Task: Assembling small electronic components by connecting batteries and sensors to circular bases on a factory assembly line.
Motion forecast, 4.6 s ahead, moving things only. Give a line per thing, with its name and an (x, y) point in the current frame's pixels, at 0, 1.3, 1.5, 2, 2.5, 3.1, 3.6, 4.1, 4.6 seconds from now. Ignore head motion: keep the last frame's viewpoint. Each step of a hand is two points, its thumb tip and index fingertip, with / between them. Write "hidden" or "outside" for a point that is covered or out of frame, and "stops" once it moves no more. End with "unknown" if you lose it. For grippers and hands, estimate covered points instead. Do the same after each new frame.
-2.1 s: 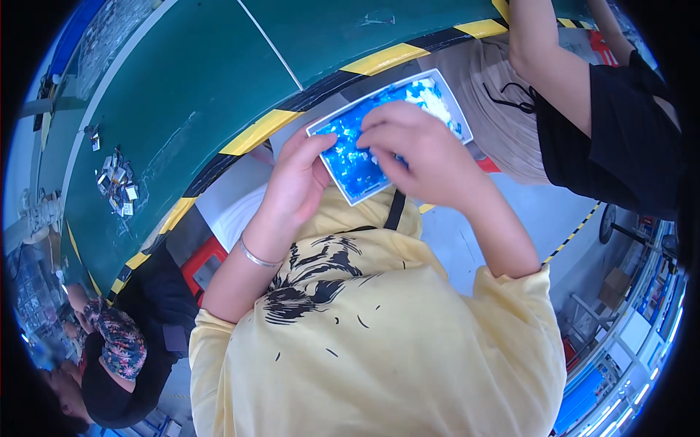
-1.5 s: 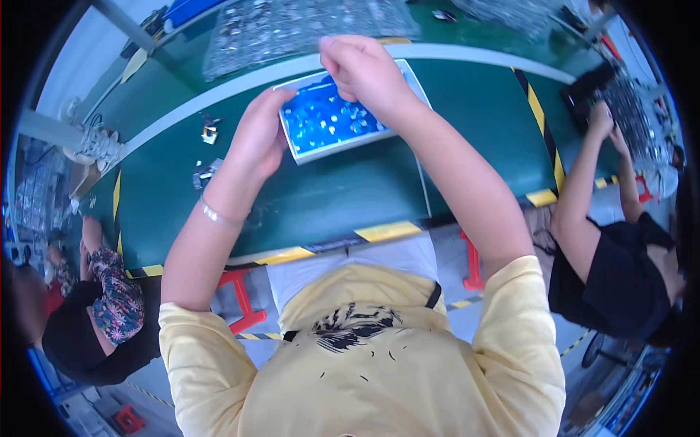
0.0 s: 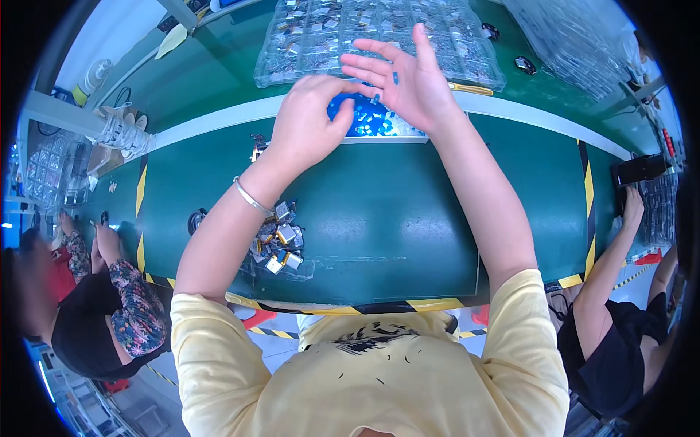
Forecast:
left hand: (348, 104)/(352, 96) (346, 107)/(337, 104) (358, 103)/(351, 92) (348, 91)/(351, 85) (336, 72)/(345, 82) (324, 82)/(336, 82) (345, 98)/(351, 88) (348, 96)/(342, 81) (270, 70)/(259, 88)
right hand: (423, 25)/(357, 45) (409, 29)/(359, 52) (406, 28)/(346, 51) (388, 40)/(346, 65) (366, 107)/(353, 102) (374, 72)/(354, 66) (389, 46)/(366, 51) (390, 44)/(370, 51) (360, 63)/(377, 84)

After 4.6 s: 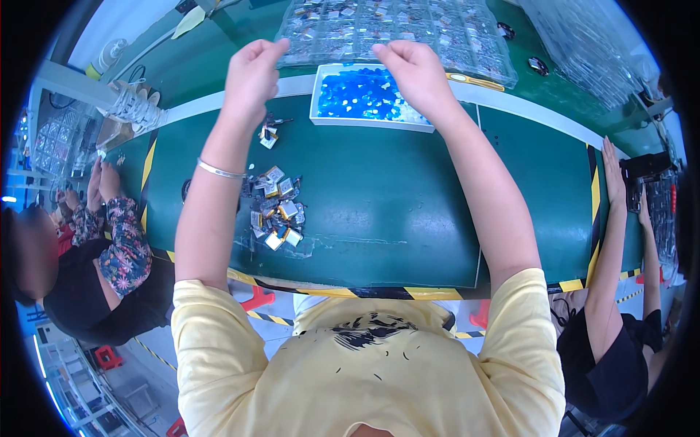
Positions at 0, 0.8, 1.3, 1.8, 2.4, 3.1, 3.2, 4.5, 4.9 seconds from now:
pile of battery and circuit modules: (275, 210) (266, 224) (375, 233) (386, 233) stops
circuit board with wired battery: (269, 133) (237, 135) (332, 173) (408, 167) (396, 168) (396, 195) (397, 195) (399, 195) (407, 203)
left hand: (286, 50)/(274, 65) (238, 100)/(238, 99) (320, 152)/(334, 145) (391, 157)/(387, 153) (389, 161)/(385, 148) (396, 196)/(397, 193) (394, 191)/(395, 189) (399, 201)/(403, 194) (404, 206)/(405, 197)
right hand: (374, 48)/(391, 70) (264, 214)/(252, 181) (372, 248)/(375, 223) (408, 175)/(407, 160) (392, 191)/(390, 174) (406, 191)/(399, 174) (404, 195)/(399, 180) (413, 187)/(412, 177) (422, 188)/(424, 186)

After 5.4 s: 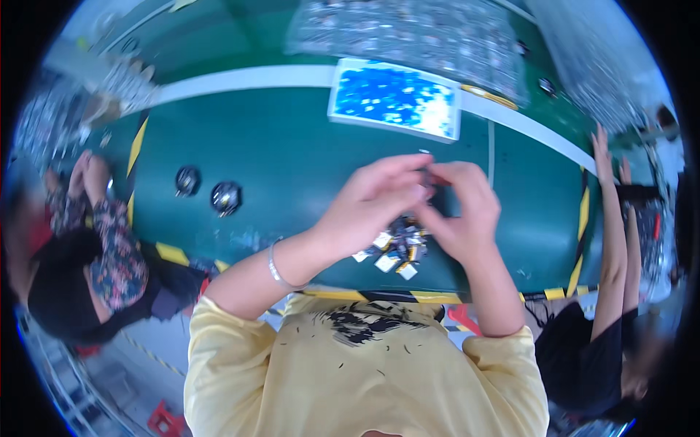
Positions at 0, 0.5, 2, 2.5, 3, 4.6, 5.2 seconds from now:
circuit board with wired battery: (429, 181) (441, 206) (448, 168) (443, 191) (438, 193) (451, 198) (444, 199)
round black watch case: (225, 198) (233, 193) (411, 174) (408, 188) (401, 188) (407, 189) (406, 193)
left hand: (419, 188)/(430, 157) (236, 194)/(217, 194) (421, 175)/(427, 161) (418, 191)/(427, 175) (415, 185)/(423, 176) (413, 188)/(425, 178) (406, 194)/(418, 180)
right hand: (421, 192)/(434, 170) (439, 212)/(443, 202) (436, 180)/(445, 167) (433, 193)/(437, 184) (426, 194)/(433, 187) (433, 196)/(441, 187) (428, 197)/(436, 189)

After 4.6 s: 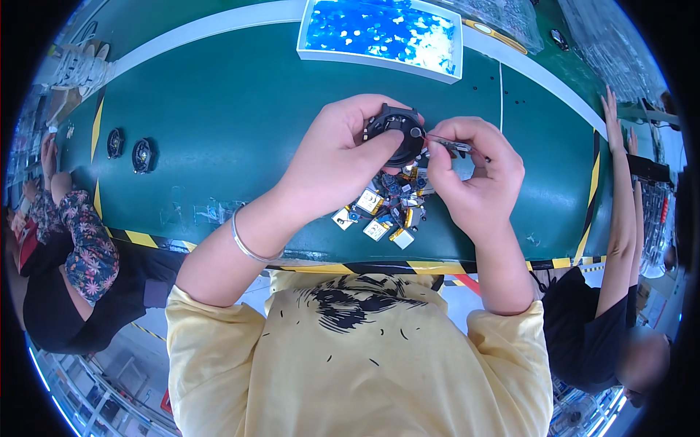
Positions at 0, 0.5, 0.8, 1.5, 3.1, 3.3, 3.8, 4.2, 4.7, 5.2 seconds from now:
circuit board with wired battery: (452, 147) (443, 148) (443, 150) (432, 143) (444, 146) (447, 143) (442, 138) (442, 139) (434, 144) (444, 146)
right hand: (429, 145)/(439, 134) (423, 147)/(432, 136) (423, 145)/(433, 134) (414, 144)/(420, 129) (422, 146)/(428, 136) (419, 153)/(423, 139) (418, 147)/(423, 136) (418, 146)/(424, 135) (415, 145)/(423, 135) (420, 147)/(429, 137)

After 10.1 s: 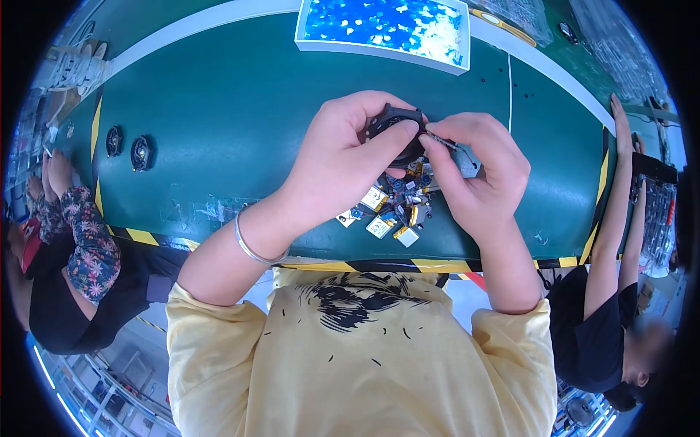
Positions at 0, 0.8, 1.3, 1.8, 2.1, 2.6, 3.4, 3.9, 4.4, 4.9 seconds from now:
circuit board with wired battery: (448, 145) (456, 157) (458, 153) (451, 143) (444, 123) (443, 137) (441, 133) (427, 124) (396, 97) (382, 92)
round black watch case: (395, 135) (402, 146) (400, 141) (399, 129) (399, 113) (393, 136) (397, 145) (393, 157) (386, 150) (373, 143)
left hand: (411, 127)/(423, 121) (409, 138)/(427, 132) (401, 140)/(421, 123) (399, 129)/(417, 115) (411, 112)/(421, 105) (408, 125)/(419, 126) (401, 130)/(421, 118) (421, 145)/(418, 134) (410, 117)/(415, 112) (403, 109)/(405, 111)
right hand: (430, 138)/(438, 129) (436, 152)/(445, 143) (434, 151)/(444, 140) (428, 134)/(439, 126) (429, 119)/(437, 111) (430, 142)/(436, 129) (455, 135)/(447, 123) (460, 126)/(446, 107) (429, 140)/(433, 134) (451, 107)/(446, 98)

